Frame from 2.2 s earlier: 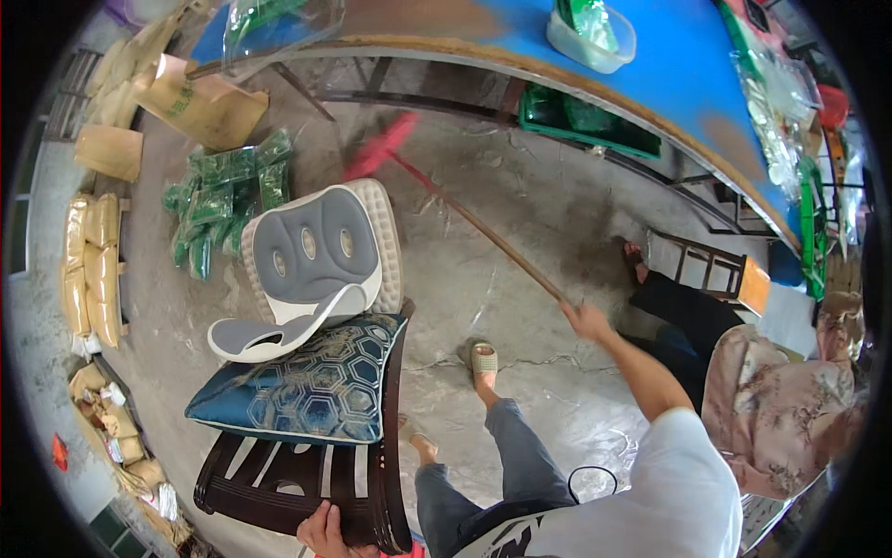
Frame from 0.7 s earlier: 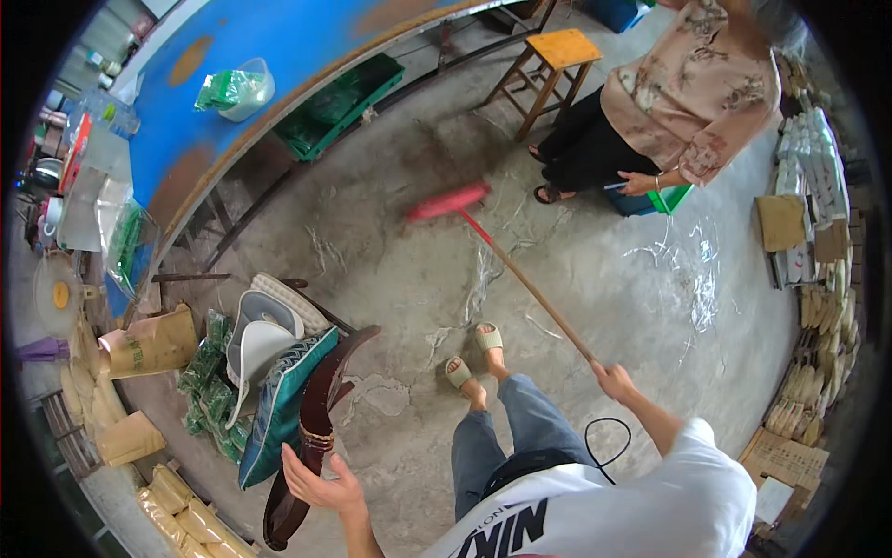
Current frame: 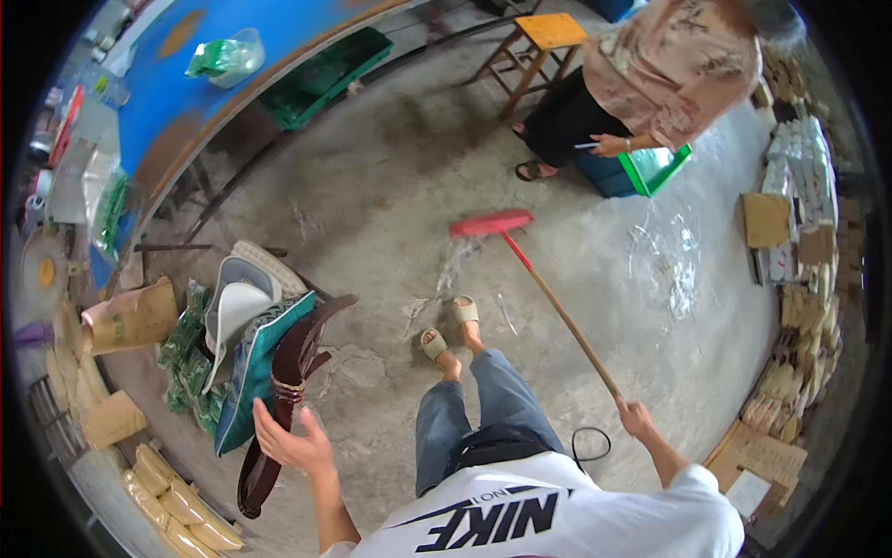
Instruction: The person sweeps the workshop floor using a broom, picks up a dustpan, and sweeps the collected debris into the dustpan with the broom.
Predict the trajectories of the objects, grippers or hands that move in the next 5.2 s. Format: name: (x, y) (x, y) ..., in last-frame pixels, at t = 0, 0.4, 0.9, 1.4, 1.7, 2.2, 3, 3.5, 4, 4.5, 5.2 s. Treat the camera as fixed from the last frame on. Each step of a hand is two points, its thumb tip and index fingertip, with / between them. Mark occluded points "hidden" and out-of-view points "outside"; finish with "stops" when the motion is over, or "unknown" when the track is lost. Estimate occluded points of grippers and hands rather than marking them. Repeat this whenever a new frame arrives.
red broom with wooden handle: (546, 290) (377, 228) (516, 305) (684, 316) (613, 271) (653, 348) (664, 309) (743, 306) (753, 305) (702, 392) (751, 342)
dark wooden chair with cushions: (279, 374) (279, 381) (277, 353) stops
left hand: (302, 406)/(259, 401) (315, 398)/(273, 393) (323, 421)/(289, 426) (542, 503)/(540, 503) (530, 494)/(523, 490) (583, 485)/(582, 483) (628, 502)/(626, 500) (651, 457)/(648, 457) (641, 472)/(639, 472) (672, 452)/(669, 450) (687, 464)/(686, 463)
right hand: (618, 395)/(623, 415) (480, 278)/(497, 286) (612, 357)/(622, 361) (746, 366)/(751, 373) (659, 320)/(662, 331) (695, 380)/(702, 390) (697, 332)/(698, 334) (769, 336)/(769, 341) (768, 335)/(767, 339) (735, 389)/(736, 385) (782, 338)/(785, 333)

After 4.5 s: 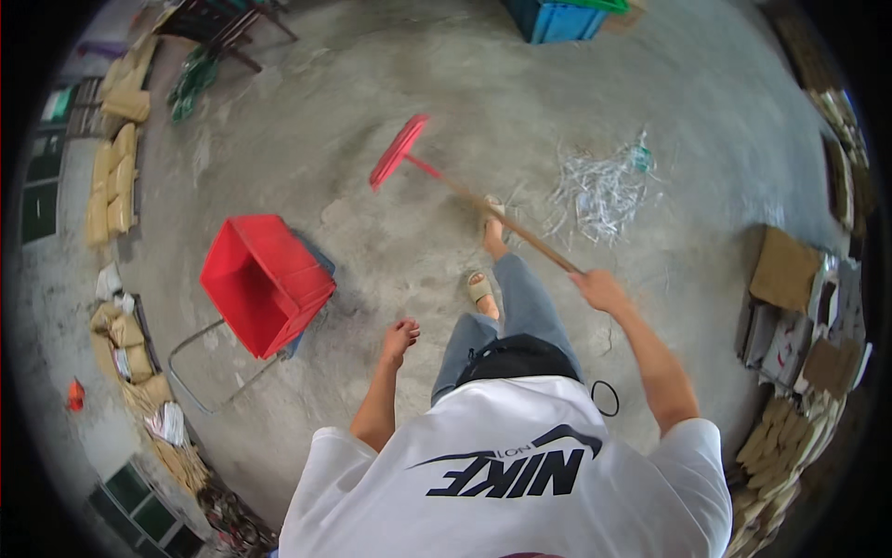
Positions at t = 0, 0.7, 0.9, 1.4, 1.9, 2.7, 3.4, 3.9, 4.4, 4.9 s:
red broom with wooden handle: (477, 201) (645, 227) (678, 226) (627, 286) (658, 186) (544, 104) (235, 79) (182, 87) (149, 106) (123, 137)
left hand: (411, 323)/(414, 324) (460, 423)/(462, 422) (491, 444)/(491, 442) (484, 429)/(487, 426) (535, 424)/(536, 427) (391, 293)/(396, 295) (322, 253)/(334, 255) (199, 236)/(206, 235) (181, 251)/(183, 249) (153, 241)/(154, 241)
right hand: (571, 277)/(586, 291) (727, 276)/(739, 282) (751, 285)/(761, 290) (696, 286)/(705, 278) (755, 183)/(768, 180) (670, 148)/(690, 168) (290, 50)/(303, 49) (204, 89)/(211, 90) (159, 106)/(159, 107) (125, 138)/(123, 137)

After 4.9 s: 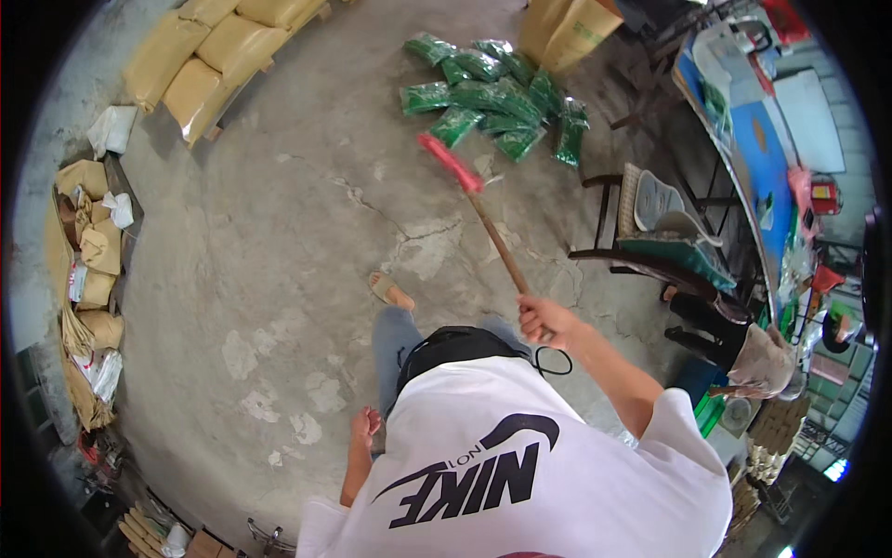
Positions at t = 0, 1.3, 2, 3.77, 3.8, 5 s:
red broom with wooden handle: (488, 223) outside outside outside outside outside
left hand: (366, 406)/(372, 410) (229, 148)/(231, 152) (277, 18)/(276, 20) outside outside outside
right hand: (524, 296)/(533, 308) outside outside outside outside outside

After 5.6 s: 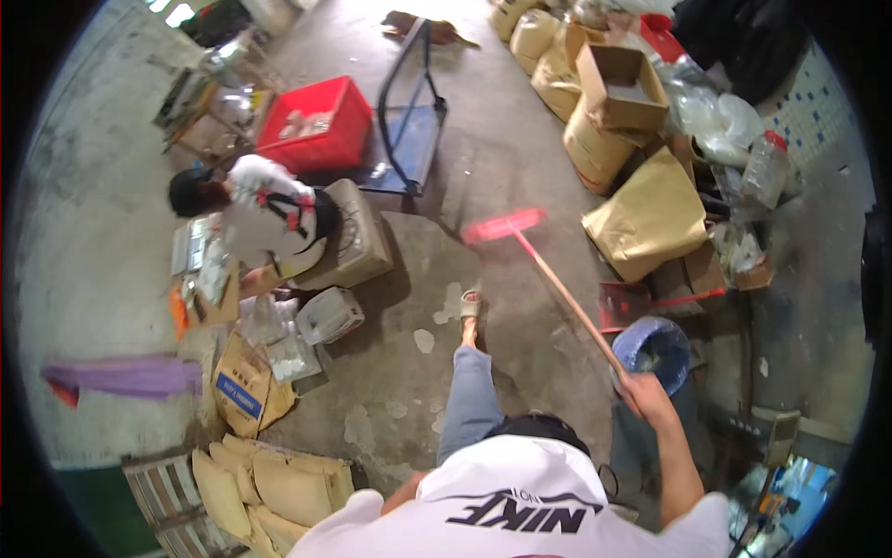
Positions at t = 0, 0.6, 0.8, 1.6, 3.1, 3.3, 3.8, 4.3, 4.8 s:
red broom with wooden handle: (557, 286) (485, 161) (533, 246) (574, 389) (572, 476) (560, 450) (544, 389) (521, 425) (518, 402)
red long-handled dustpan: (627, 304) (627, 304) (627, 304) (627, 304) (574, 309) (528, 301) (504, 311) (503, 312) (500, 322)
left hand: (432, 473)/(432, 473) (366, 359)/(368, 364) (387, 306)/(388, 311) (589, 269)/(587, 265) (588, 257)/(586, 254) (515, 242)/(511, 246) (478, 276)/(473, 276) (483, 285)/(480, 284) (476, 290)/(473, 289)
right hand: (625, 376)/(626, 396) (523, 218)/(527, 234) (578, 341)/(576, 357) (496, 505)/(481, 513) (485, 523)/(475, 526) (471, 518)/(459, 523) (472, 463)/(463, 473) (422, 494)/(411, 503) (424, 491)/(411, 498)

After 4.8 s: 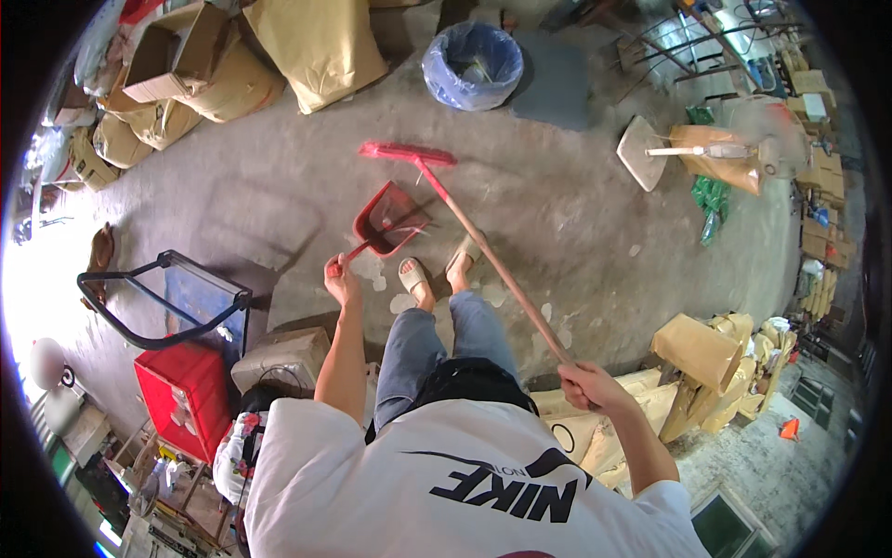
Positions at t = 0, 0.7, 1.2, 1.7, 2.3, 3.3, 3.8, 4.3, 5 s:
red broom with wooden handle: (477, 237) (501, 269) (637, 179) (669, 188) (670, 209) (590, 56) (611, 60) (609, 98) (586, 126)
red long-handled dustpan: (389, 220) (394, 207) (439, 25) (483, 32) (484, 9) (405, 143) stops
left hand: (342, 255)/(341, 258) (334, 230)/(335, 234) (472, 68)/(464, 60) (557, 122)/(567, 116) (573, 129)/(580, 119) (391, 151)/(388, 160) (398, 173)/(384, 181) (588, 109)/(592, 131) (483, 118)/(490, 126)
right hand: (562, 366)/(568, 381) (621, 405)/(629, 416) (690, 368)/(688, 381) (687, 344)/(689, 357) (702, 352)/(704, 365) (735, 197)/(756, 214) (797, 250)/(789, 264) (740, 259)/(740, 276) (705, 282)/(703, 292)

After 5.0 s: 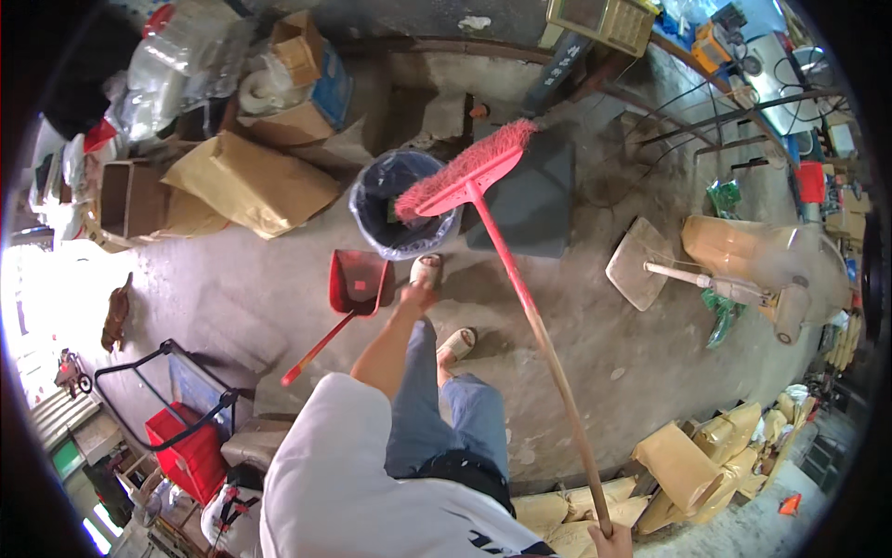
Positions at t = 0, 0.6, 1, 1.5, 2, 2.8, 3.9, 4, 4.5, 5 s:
red broom with wooden handle: (527, 304) (517, 276) (528, 219) (533, 216) (445, 357) (420, 379) (358, 462) (357, 463) (365, 435) (388, 474)
red long-handled dustpan: (360, 283) (360, 283) (360, 283) (360, 283) (346, 291) (363, 326) (328, 350) (326, 351) (335, 415) (353, 430)
trash bin with blue liner: (404, 204) (411, 174) (418, 93) (426, 97) stops
left hand: (420, 273)/(426, 283) (405, 225)/(406, 227) (403, 125)/(405, 134) (354, 329)/(364, 346) (293, 343)/(287, 339) (323, 386)/(324, 387) (294, 411)/(296, 410) (294, 421)/(297, 420) (336, 490)/(336, 487) (352, 489)/(351, 486)
right hand: (594, 528)/(595, 530) (591, 547)/(595, 541) (590, 494)/(592, 500) (606, 497)/(608, 524) (525, 465)/(529, 484) (452, 446)/(453, 464) (449, 538)/(460, 551) (454, 547)/outside (446, 471)/(462, 485) (483, 516)/(505, 527)

